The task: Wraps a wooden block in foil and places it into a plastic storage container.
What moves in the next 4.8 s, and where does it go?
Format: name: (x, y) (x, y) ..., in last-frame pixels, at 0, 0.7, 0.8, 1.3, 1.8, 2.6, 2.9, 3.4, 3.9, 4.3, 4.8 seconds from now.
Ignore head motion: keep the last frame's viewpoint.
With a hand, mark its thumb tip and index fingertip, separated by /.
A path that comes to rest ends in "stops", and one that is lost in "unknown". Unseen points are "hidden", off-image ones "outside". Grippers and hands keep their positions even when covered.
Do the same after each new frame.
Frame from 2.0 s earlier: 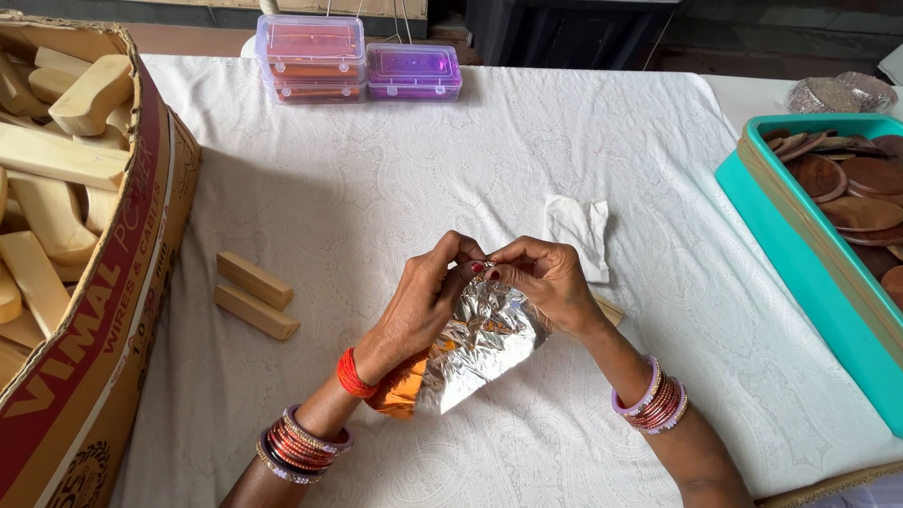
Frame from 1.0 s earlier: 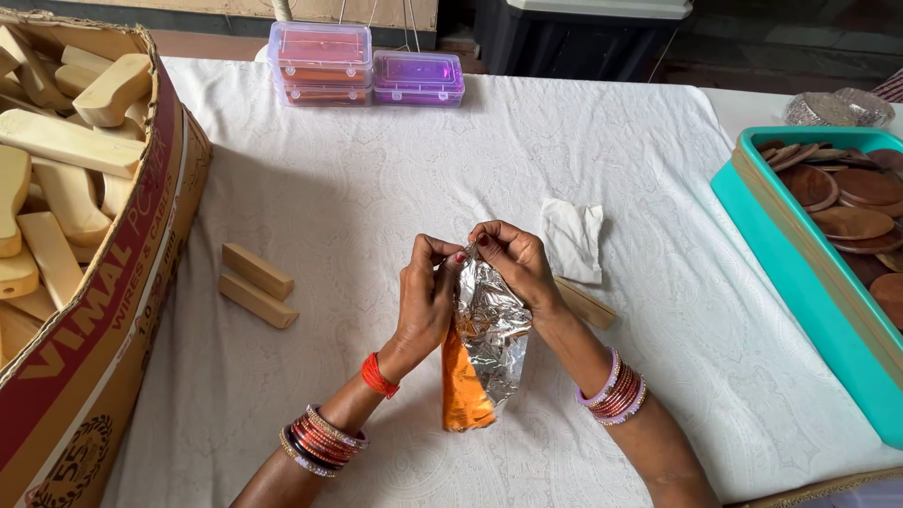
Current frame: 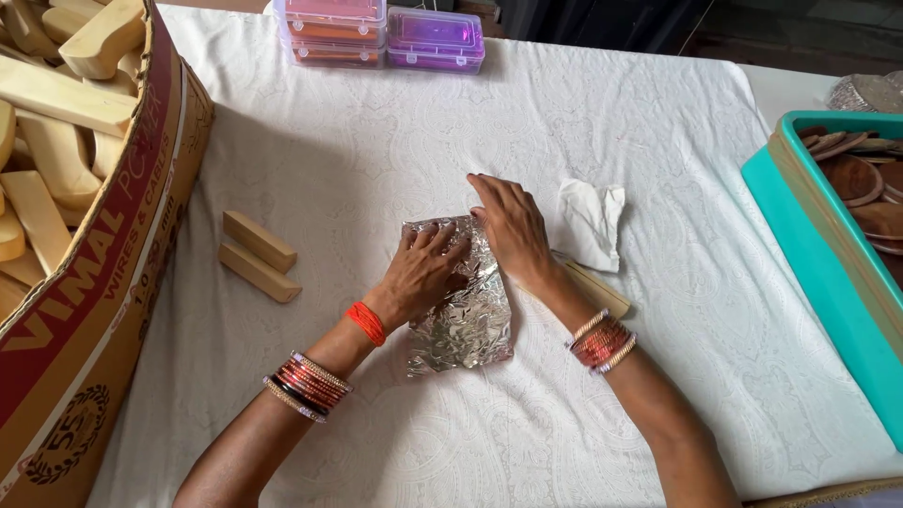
pale wooden block: (557, 301) (557, 301) (557, 301) (541, 287) (465, 235) (442, 229) (445, 234) (432, 223) (443, 224) stops
pale wooden block: (594, 288) (594, 288) (594, 288) (594, 288) (594, 288) (568, 258) (556, 248) (417, 218) (423, 217) stops
left hand: (468, 274)/(467, 234) (448, 234)/(467, 219) (453, 238)/(468, 224) (482, 291)/(496, 261) (414, 232)/(427, 207) (429, 261)/(425, 225) (428, 265)/(428, 226) (428, 264)/(427, 222) (424, 263)/(427, 227) stops
right hand: (475, 217)/(470, 181) (427, 431)/(404, 371) (423, 453)/(400, 390) (549, 315)/(551, 266) (477, 258)/(468, 214) (587, 305)/(588, 260) (574, 286)/(579, 259) (470, 262)/(459, 225) (481, 265)/(467, 219) stops

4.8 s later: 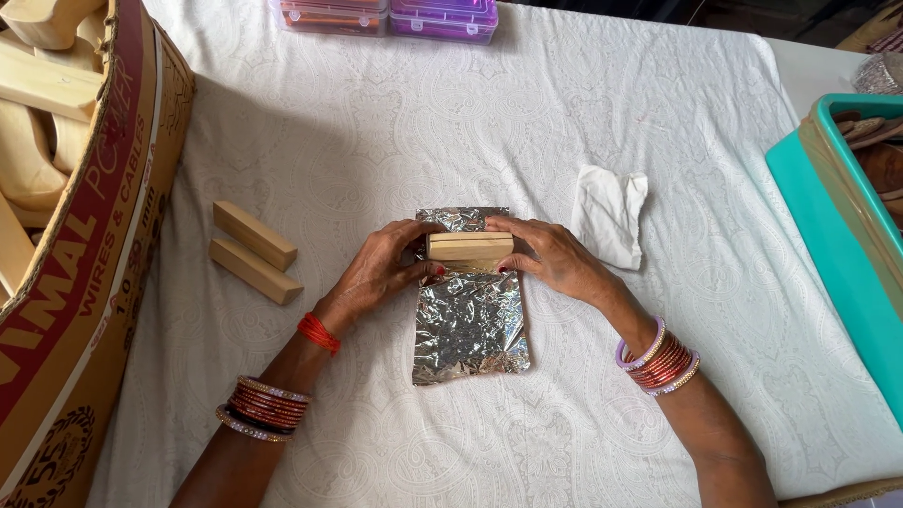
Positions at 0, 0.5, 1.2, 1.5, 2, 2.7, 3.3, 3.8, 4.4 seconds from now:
silver and orange foil sheet: (470, 299) (470, 299) (465, 301) (470, 303) (477, 312) (472, 312) (461, 311) (471, 311) (473, 318)
pale wooden block: (470, 248) (478, 250) (486, 273) (489, 279) (493, 287) (481, 289) (488, 279) hidden hidden
left hand: (442, 270)/(444, 232) (418, 230)/(418, 200) (432, 222)/(433, 213) (437, 221)/(436, 215) (451, 264)/(451, 238) (475, 232)/(476, 221) (475, 252)/(469, 244) (479, 281)/(468, 261) (472, 292)/(471, 261)
right hand: (498, 272)/(485, 222) (500, 278)/(487, 224) (502, 254)/(503, 199) (484, 256)/(484, 200) (497, 262)/(487, 239) (499, 268)/(486, 253) (477, 366)/(461, 308) (483, 421)/(453, 370) (502, 296)/(489, 254)

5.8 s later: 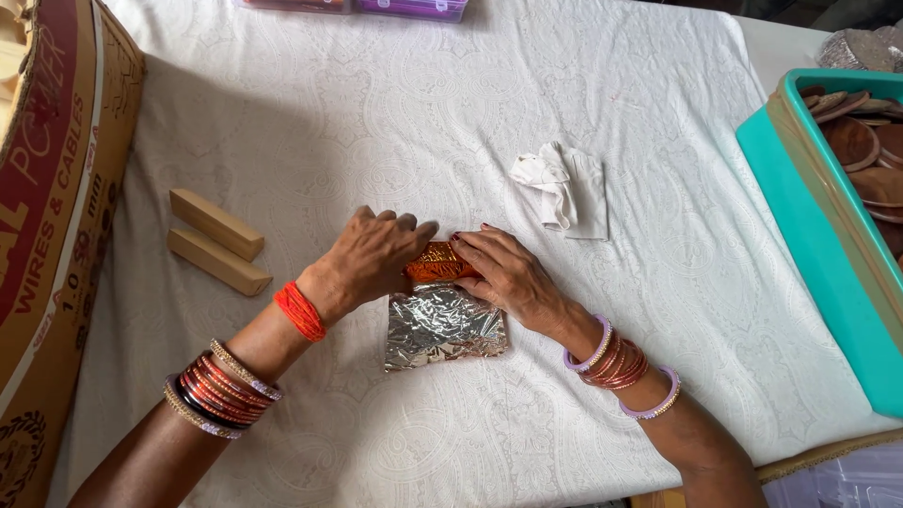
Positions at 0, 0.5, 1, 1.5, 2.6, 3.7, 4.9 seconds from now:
silver and orange foil sheet: (444, 303) (446, 306) (453, 302) (451, 302) (446, 312) (445, 324) (445, 320)
left hand: (413, 285)/(426, 234) (425, 281)/(437, 243) (430, 278)/(439, 242) (429, 280)/(439, 243) (436, 305)/(452, 255) (436, 311)/(443, 276) (424, 345)/(430, 289)
right hand: (464, 288)/(455, 245) (462, 286)/(459, 251) (465, 295)/(467, 231) (481, 294)/(471, 236) (470, 289)/(460, 270) (465, 314)/(461, 289) (466, 338)/(460, 289)

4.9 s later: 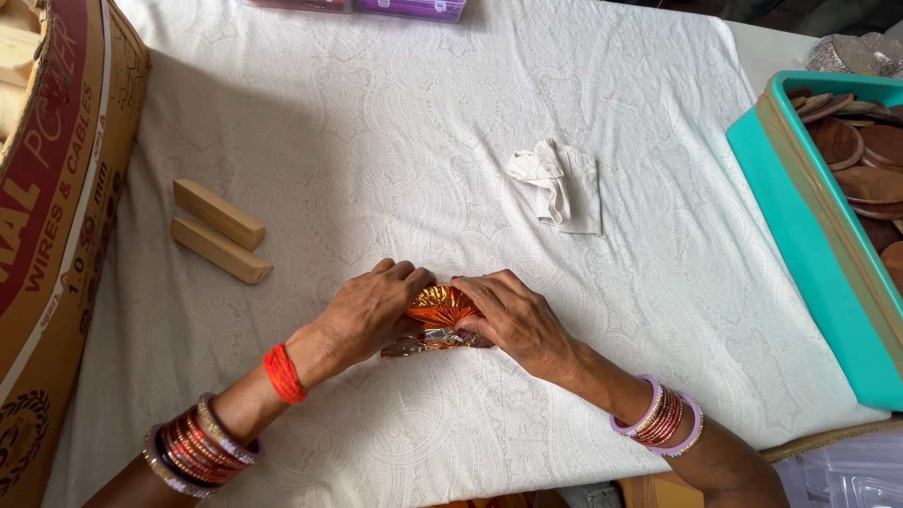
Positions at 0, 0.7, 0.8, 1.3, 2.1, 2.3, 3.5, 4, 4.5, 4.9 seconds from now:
silver and orange foil sheet: (440, 313) (434, 339) (442, 333) (456, 332) (446, 348) (460, 346) (461, 354) (466, 360) stops
clear plastic container with hinged lid: hidden hidden hidden hidden hidden hidden outside (855, 426) (777, 281) (455, 191)
left hand: (420, 338)/(425, 283) (439, 324)/(426, 312) (440, 333)/(424, 316) (442, 347)/(436, 316) (448, 381)/(433, 338) (452, 383)/(437, 334) (446, 386)/(433, 341) (443, 391)/(436, 346) (450, 388)/(444, 348) (448, 391)/(444, 351)
right hand: (462, 330)/(455, 282) (454, 344)/(452, 319) (456, 343)/(447, 326) (475, 357)/(466, 315) (470, 373)/(464, 342) (523, 393)/(519, 350) unknown

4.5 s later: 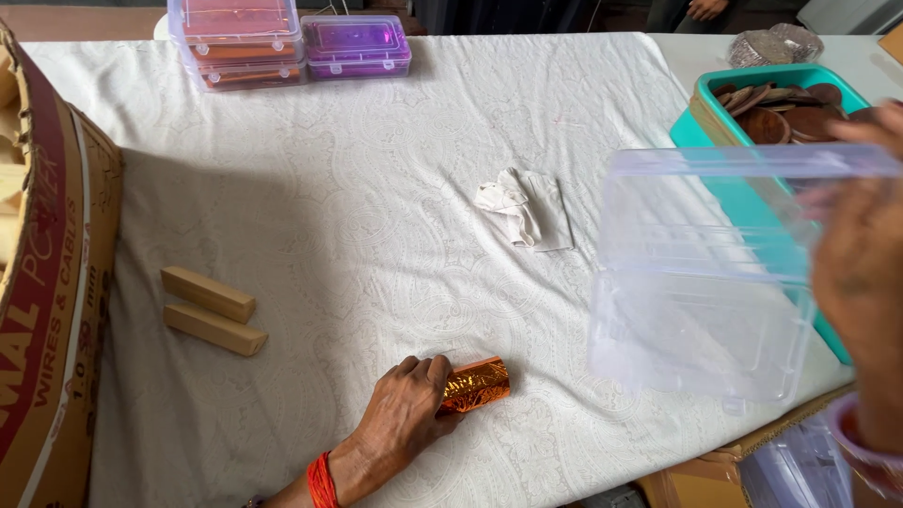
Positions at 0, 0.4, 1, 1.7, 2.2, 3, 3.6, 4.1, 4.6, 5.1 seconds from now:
silver and orange foil sheet: (467, 387) (463, 391) (460, 388) (454, 395) (438, 256) (436, 265) (433, 264) (425, 268) (416, 268) (416, 266)
clear plastic container with hinged lid: (713, 275) (426, 230) (378, 236) (369, 239) (407, 247) stops
left hand: (450, 420)/(438, 382) (448, 424)/(438, 385) (449, 419)/(436, 381) (438, 431)/(427, 376) (441, 276)/(417, 244) (414, 273)/(412, 255) (424, 288)/(410, 256) (428, 295)/(410, 246) (428, 293)/(391, 245) (396, 279)/(370, 258)
right hand: (804, 145)/(826, 104) (457, 134)/(446, 114) (495, 297)/(472, 317) (470, 236)/(430, 224) (461, 331)/(434, 323) (466, 338)/(440, 324) (463, 334)/(442, 317) (440, 289)/(427, 255) (438, 283)/(428, 252) (448, 274)/(427, 244)

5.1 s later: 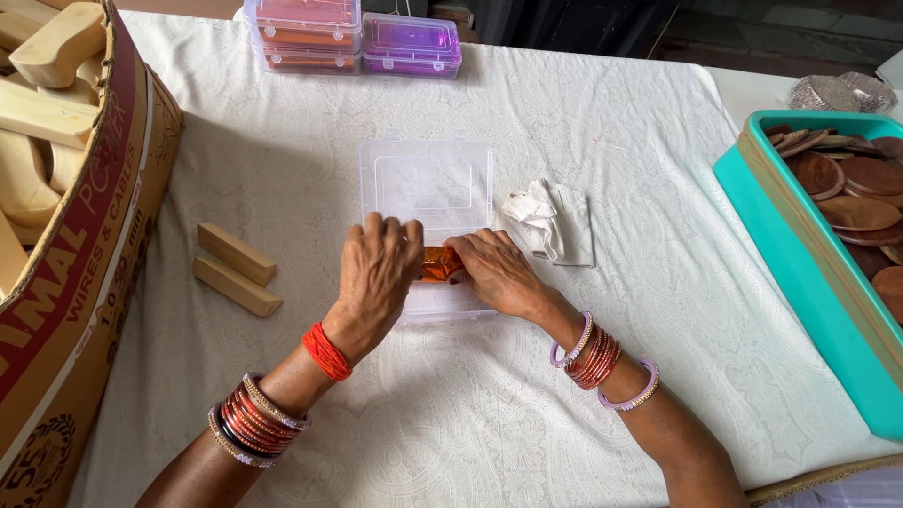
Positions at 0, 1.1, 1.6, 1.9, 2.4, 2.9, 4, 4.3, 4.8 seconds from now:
silver and orange foil sheet: (436, 264) (445, 262) (445, 257) (444, 259) (450, 258) (439, 262) (426, 116) (486, 105) (526, 68)
clear plastic container with hinged lid: (429, 240) (429, 240) (429, 240) (429, 240) (437, 251) (437, 278) (423, 128) (484, 114) (522, 75)
left hand: (415, 273)/(393, 250) (430, 277)/(438, 243) (426, 266)/(436, 238) (425, 272)/(438, 239) (425, 269)/(433, 247) (416, 374)/(406, 345) (356, 303)/(358, 283) (351, 307)/(356, 287) (348, 303)/(354, 286)
right hand: (466, 275)/(449, 244) (457, 277)/(466, 248) (454, 276)/(457, 232) (476, 209)/(484, 184) (504, 224)/(501, 204) (517, 291)/(498, 273) (458, 163)/(457, 138) (521, 138)/(522, 123) (556, 111)/(555, 96)

